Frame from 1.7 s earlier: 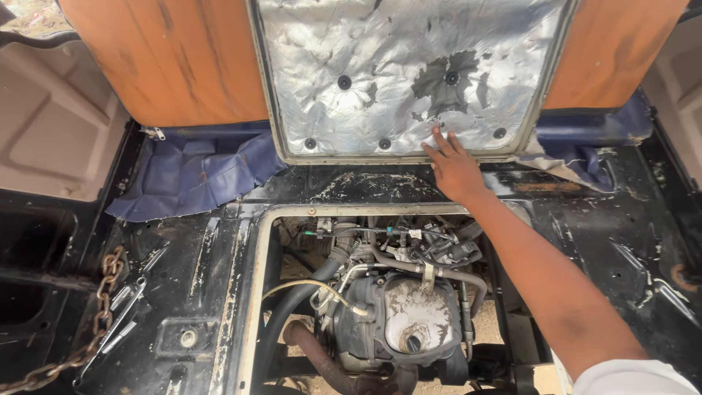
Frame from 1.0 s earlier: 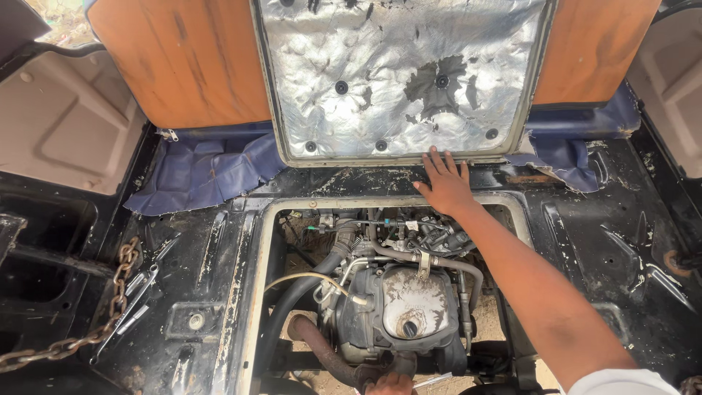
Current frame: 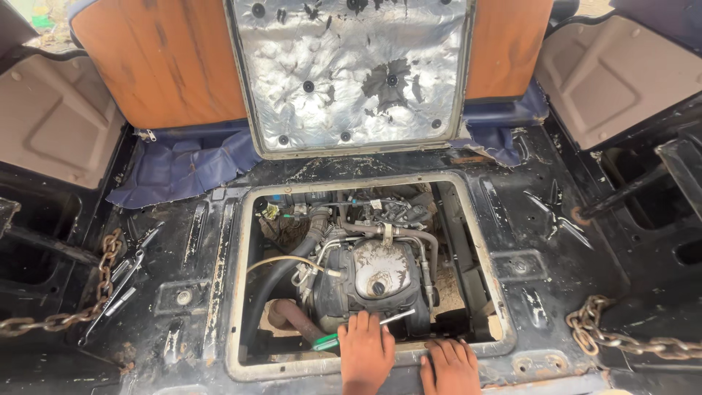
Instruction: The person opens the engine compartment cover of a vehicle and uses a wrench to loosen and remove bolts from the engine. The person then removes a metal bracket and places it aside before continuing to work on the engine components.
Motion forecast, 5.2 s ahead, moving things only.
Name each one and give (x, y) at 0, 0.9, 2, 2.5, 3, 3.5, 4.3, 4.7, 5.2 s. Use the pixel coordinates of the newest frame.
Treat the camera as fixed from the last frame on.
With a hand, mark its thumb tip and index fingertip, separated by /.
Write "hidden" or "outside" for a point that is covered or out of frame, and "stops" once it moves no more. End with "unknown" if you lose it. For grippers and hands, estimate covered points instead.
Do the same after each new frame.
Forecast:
green-handled screwdriver: (360, 330) (459, 330) (559, 257) stops
silver ring wrench: (112, 298) (112, 298) (112, 298) (112, 298) (112, 298) (112, 298) (112, 298) (132, 270) (165, 271)
small metal socket: (120, 302) (120, 302) (120, 302) (120, 302) (120, 302) (120, 302) (120, 302) (176, 329) (241, 362)
left hand: (386, 329)/(377, 317) (448, 331)/(446, 324) (425, 340)/(420, 349) (425, 345)/(417, 352) (424, 346)/(418, 354) (432, 336)/(423, 304) (235, 343)/(198, 311) (147, 292)/(122, 276) (177, 302)/(157, 287)
right hand: (421, 355)/(427, 335) (481, 346)/(467, 354) (508, 287)/(526, 268) (512, 291)/(525, 274) (506, 290)/(515, 279) (491, 297)/(508, 269) (305, 348)/(319, 347) (321, 355)/(330, 362) (320, 360)/(328, 364)

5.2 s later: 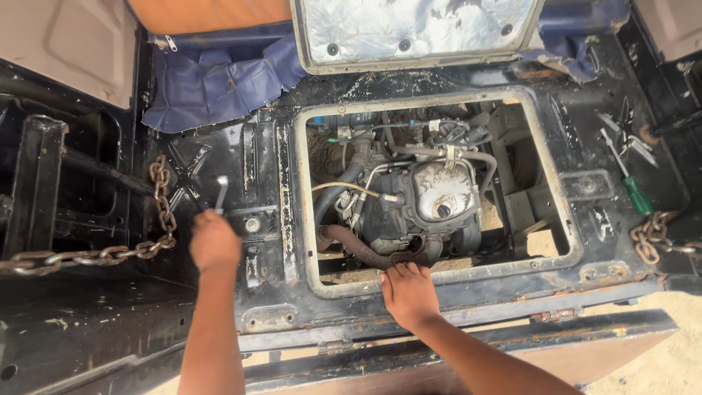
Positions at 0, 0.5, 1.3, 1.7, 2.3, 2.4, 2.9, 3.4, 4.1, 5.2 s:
silver ring wrench: (219, 200) (374, 297) (443, 346) (432, 264) (393, 249) (393, 250) (394, 252) (395, 251) (395, 252) (400, 242)
small metal socket: (317, 282) (379, 307) (452, 376) (501, 321) (470, 158) (464, 159) (459, 161) (458, 160) (453, 163) hidden
left hand: (235, 230)/(213, 216) (374, 312)/(375, 310) (445, 361)/(444, 358) (424, 272)/(415, 275) (391, 259)/(386, 267) (392, 262)/(385, 268) (393, 263)/(387, 273) (394, 263)/(389, 273) (395, 264)/(390, 274) (397, 246)/(395, 250)
right hand: (385, 278)/(390, 281) (379, 276)/(384, 279) (454, 367)/(442, 370) (512, 301)/(504, 301) (460, 154)/(459, 148) (456, 154)/(455, 150) (449, 163)/(450, 157) (448, 162)/(444, 158) (458, 171)/(456, 156) (484, 360)/(478, 345)

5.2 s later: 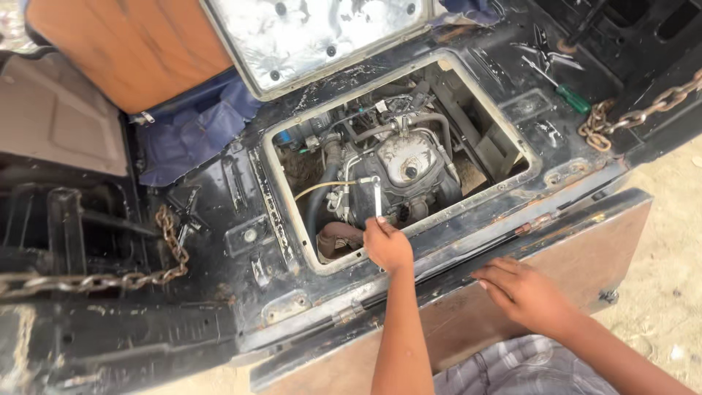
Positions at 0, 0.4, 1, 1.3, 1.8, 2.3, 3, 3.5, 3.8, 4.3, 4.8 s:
silver ring wrench: (378, 208) (468, 243) (464, 161) (437, 133) (431, 122) (431, 121) (431, 122) (430, 124) (432, 124) (444, 124) (440, 120)
left hand: (380, 215)/(380, 220) (465, 229)/(470, 226) (441, 175)/(445, 170) (390, 137)/(391, 131) (395, 121)/(404, 117) (402, 122)/(404, 125) (408, 132)/(403, 125) (407, 132)/(402, 126) (402, 117)/(407, 112) (414, 109)/(416, 105) (413, 108)/(417, 105)
right hand: (482, 283)/(474, 273) (476, 239)/(466, 242) (463, 171)/(463, 185) (438, 129)/(452, 147) (427, 119)/(446, 131) (430, 118)/(452, 132) (432, 119)/(453, 132) (431, 122)/(452, 133) (430, 122)/(454, 132) (430, 126)/(450, 129) (429, 125)/(452, 121)

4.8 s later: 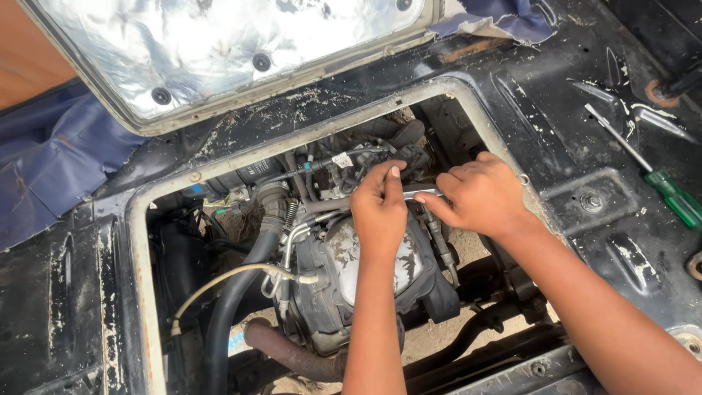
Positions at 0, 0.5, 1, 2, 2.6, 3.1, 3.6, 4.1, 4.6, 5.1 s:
silver ring wrench: (437, 193) (407, 159) (440, 165) (453, 181) (512, 121) (509, 111) stops
small metal socket: hidden hidden hidden (378, 191) (357, 195) (372, 200) (369, 209) (371, 208) (355, 206) (371, 211)
left hand: (394, 169)/(402, 164) (380, 170)/(391, 163) (376, 178)/(391, 168) (364, 190)/(385, 158) (355, 187)/(352, 159) (367, 190)/(365, 174) (373, 201)/(363, 195) (383, 204)/(376, 194) (374, 203)/(357, 200) (382, 206)/(367, 214)
right hand: (418, 199)/(455, 197) (392, 172)/(416, 146) (413, 182)/(426, 169) (449, 186)/(450, 164) (520, 128)/(523, 124) (517, 121)/(522, 120) (512, 116)/(518, 120) stops

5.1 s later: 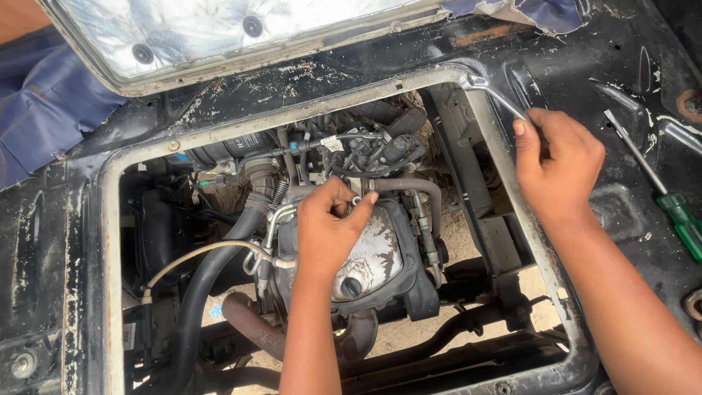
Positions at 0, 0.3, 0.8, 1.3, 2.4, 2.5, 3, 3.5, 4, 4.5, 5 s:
silver ring wrench: (513, 109) (507, 114) (507, 114) (503, 116) (496, 119) stops
small metal socket: (356, 201) (352, 197) (343, 192) (350, 195) (359, 197) (363, 199) (357, 193) (350, 193) (350, 191) (351, 195) (351, 198)
left hand: (369, 198)/(353, 204) (356, 194)/(355, 187) (354, 192)/(347, 190) (367, 193)/(348, 196) (372, 188)/(365, 180) (376, 194)/(371, 185) (366, 186)/(361, 183) (363, 191)/(351, 193) (365, 194)/(356, 187) (366, 189)/(349, 193) (361, 197)/(358, 199)
right hand: (519, 121)/(526, 124) (513, 123)/(521, 125) (513, 124)/(520, 126) (510, 126)/(519, 128) (504, 128)/(513, 128) stops

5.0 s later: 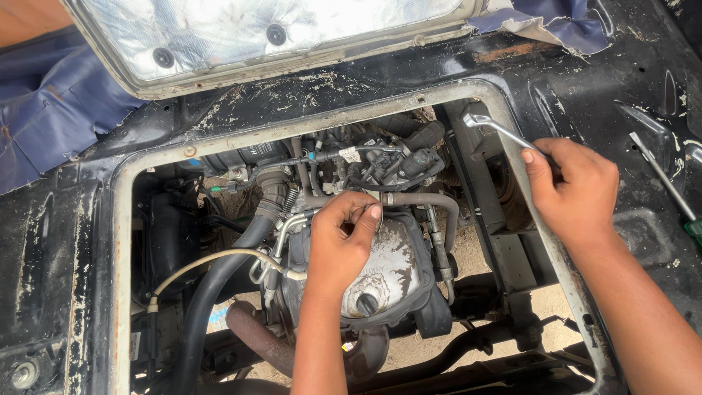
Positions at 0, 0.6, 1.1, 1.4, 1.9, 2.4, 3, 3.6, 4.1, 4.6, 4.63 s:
silver ring wrench: (518, 139) (516, 139) (515, 139) (515, 138) (514, 140) (515, 141) (510, 129) (512, 123) (512, 128) (517, 132) (516, 132)
small metal socket: (367, 211) (363, 207) (349, 207) (327, 199) (358, 217) (361, 218) (64, 329) (167, 282) (248, 245) (233, 252) (230, 254)
left hand: (378, 211)/(374, 212) (373, 206)/(372, 201) (367, 203)/(364, 201) (337, 198)/(343, 198) (372, 212)/(366, 203) (368, 215)/(361, 209) (78, 299)/(75, 305) (131, 349)/(98, 375) (258, 247)/(260, 238) (241, 241)/(237, 243) (239, 240)/(234, 247)

